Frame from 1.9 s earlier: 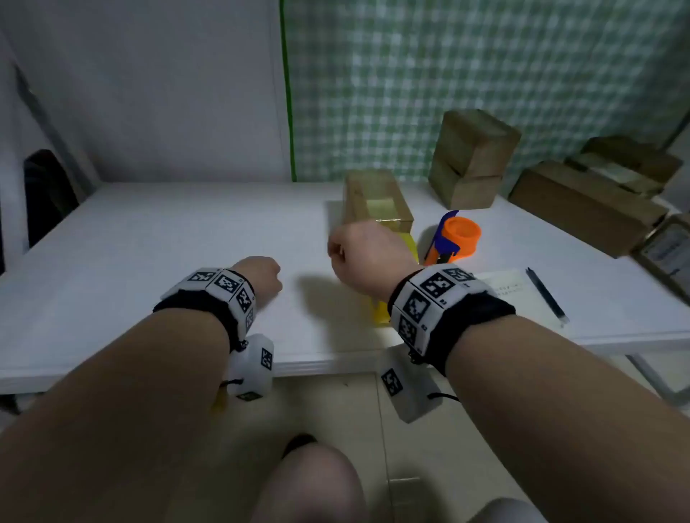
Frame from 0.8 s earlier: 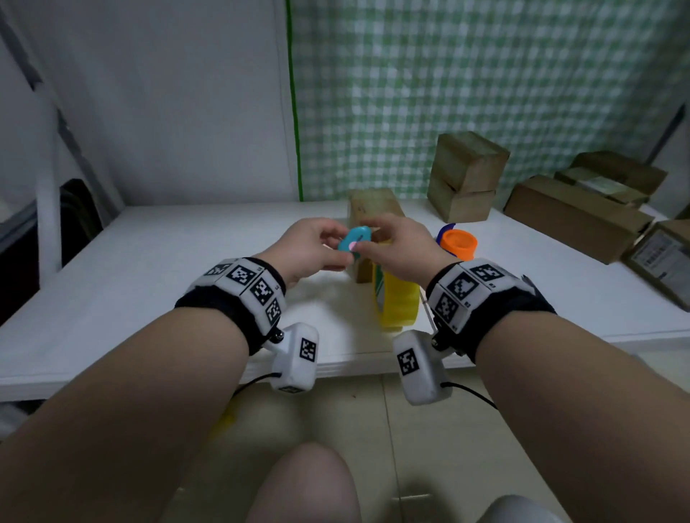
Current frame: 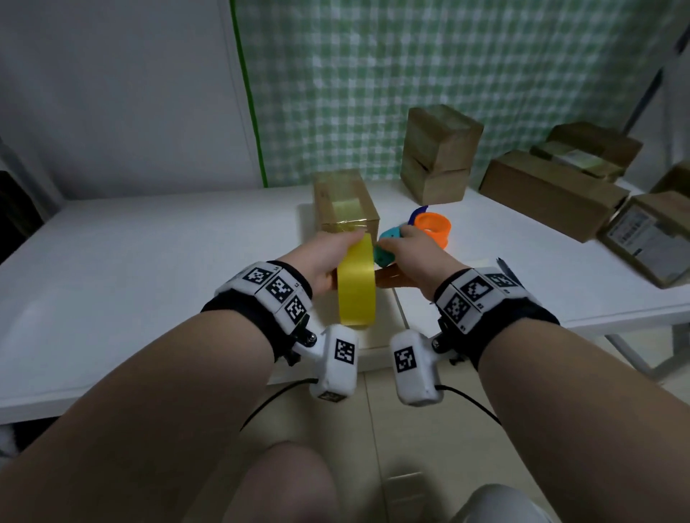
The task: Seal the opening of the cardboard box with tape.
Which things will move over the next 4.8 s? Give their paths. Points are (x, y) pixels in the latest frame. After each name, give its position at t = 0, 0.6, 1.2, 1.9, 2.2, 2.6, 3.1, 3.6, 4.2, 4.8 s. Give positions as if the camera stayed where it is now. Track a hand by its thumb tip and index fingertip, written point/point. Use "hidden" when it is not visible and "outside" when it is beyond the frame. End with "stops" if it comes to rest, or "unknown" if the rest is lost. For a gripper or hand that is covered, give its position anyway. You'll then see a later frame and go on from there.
small taped cardboard box: (345, 205) (346, 220) (352, 230) (353, 233) (349, 238) (350, 232) (348, 229) (343, 226) (334, 225) (334, 225)
yellow tape roll: (356, 280) (274, 298) (276, 285) (281, 289) (278, 290) (275, 290) stops
small teal cutter: (387, 246) (346, 211) (336, 217) (336, 217) (340, 186) (320, 224) (319, 231) (316, 231) (324, 230) (327, 225)
left hand: (364, 232)/(369, 245) (312, 256)/(305, 270) (306, 244)/(313, 246) (313, 246)/(309, 260) (309, 244)/(309, 257) (305, 244)/(306, 256) (304, 243)/(307, 255) (304, 245)/(301, 258) stops
right hand: (377, 243)/(378, 243) (344, 224)/(345, 227) (333, 219)/(342, 217) (334, 221)/(342, 219) (333, 187)/(340, 182) (322, 228)/(326, 237) (313, 234)/(322, 239) stops

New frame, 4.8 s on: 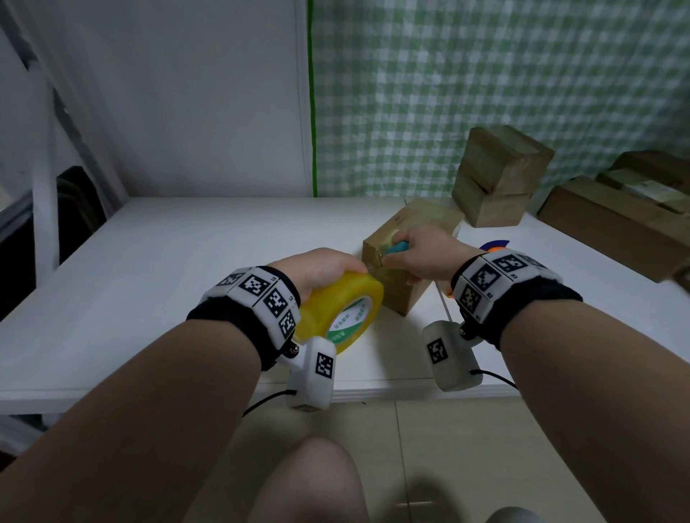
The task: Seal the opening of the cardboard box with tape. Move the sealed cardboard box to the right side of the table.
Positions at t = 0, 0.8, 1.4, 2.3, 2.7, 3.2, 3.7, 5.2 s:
small taped cardboard box: (408, 248) (408, 248) (408, 248) (408, 248) (401, 263) (400, 262) (397, 260) (395, 257)
yellow tape roll: (341, 312) (341, 313) (305, 289) (279, 285) stops
small teal cutter: (398, 248) (393, 256) (402, 241) (426, 328) stops
left hand: (370, 265)/(363, 277) (371, 266)/(363, 275) (318, 254)/(304, 236) (350, 274)/(349, 253) (397, 253)/(384, 234) (389, 281)/(379, 241) (379, 295)/(379, 240) (371, 288)/(380, 236)
right hand: (380, 258)/(388, 262) (383, 264)/(386, 259) (396, 241)/(401, 254) (426, 313)/(430, 309) (423, 244)/(410, 240) (416, 250)/(410, 238) (391, 271)/(409, 245) (393, 286)/(419, 251)

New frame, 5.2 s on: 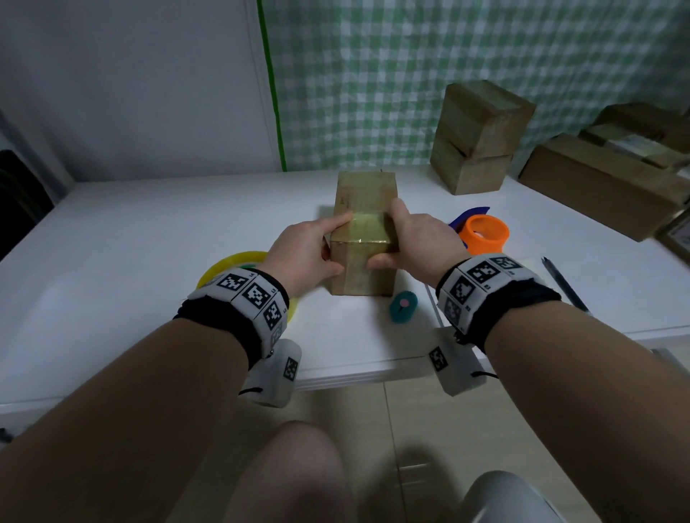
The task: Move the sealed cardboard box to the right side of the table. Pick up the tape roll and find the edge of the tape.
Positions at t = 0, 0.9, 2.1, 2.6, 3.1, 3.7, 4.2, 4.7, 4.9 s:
small taped cardboard box: (364, 233) (376, 183) (416, 171) stops
yellow tape roll: (239, 274) (239, 274) (251, 294) (345, 273) (360, 293) (363, 304) (364, 305) (365, 310) (366, 311)
left hand: (342, 268)/(350, 210) (323, 231)/(335, 212) (299, 306)/(280, 247) (338, 262)/(312, 212) (347, 236)/(343, 227) (348, 239)/(348, 241) (341, 230)/(343, 237) (345, 238)/(349, 242) (349, 242)/(351, 242)
right hand: (366, 264)/(393, 224) (368, 193)/(405, 152) (364, 241)/(368, 237) (343, 226)/(353, 216) (358, 257)/(363, 234) (372, 235)/(370, 244) (382, 238)/(376, 237) (374, 236)/(386, 227) (377, 242)/(389, 230)

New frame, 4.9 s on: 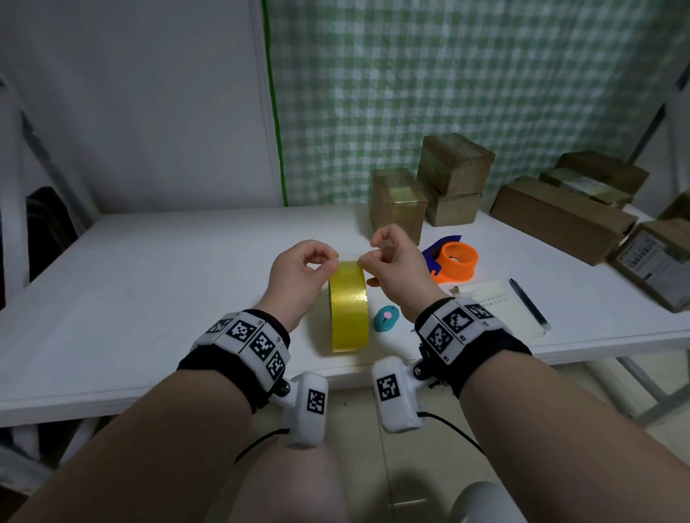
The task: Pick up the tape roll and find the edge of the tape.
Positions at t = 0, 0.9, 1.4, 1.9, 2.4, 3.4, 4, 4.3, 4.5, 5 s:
yellow tape roll: (348, 306) (349, 308) (350, 308) (348, 310) (343, 305) (337, 287) (329, 270) (346, 278) (344, 280) (343, 256)
small teal cutter: (386, 318) (386, 318) (386, 318) (386, 318) (386, 318) (386, 318) (356, 301) hidden hidden hidden
left hand: (338, 258)/(339, 257) (333, 263)/(339, 251) (339, 263)/(340, 260) (345, 262)/(345, 260) (333, 252)/(327, 261) (337, 259)/(338, 276) (330, 274)/(324, 273) (345, 286)/(341, 284) (344, 299)/(340, 295) (350, 264)/(358, 257)
right hand: (361, 258)/(369, 248) (357, 262)/(351, 253) (356, 259)/(351, 258) (349, 256)/(350, 256) (354, 253)/(361, 264) (356, 254)/(358, 265) (366, 297)/(374, 296) (374, 276)/(374, 265) (388, 278)/(377, 267) (386, 272)/(374, 264)

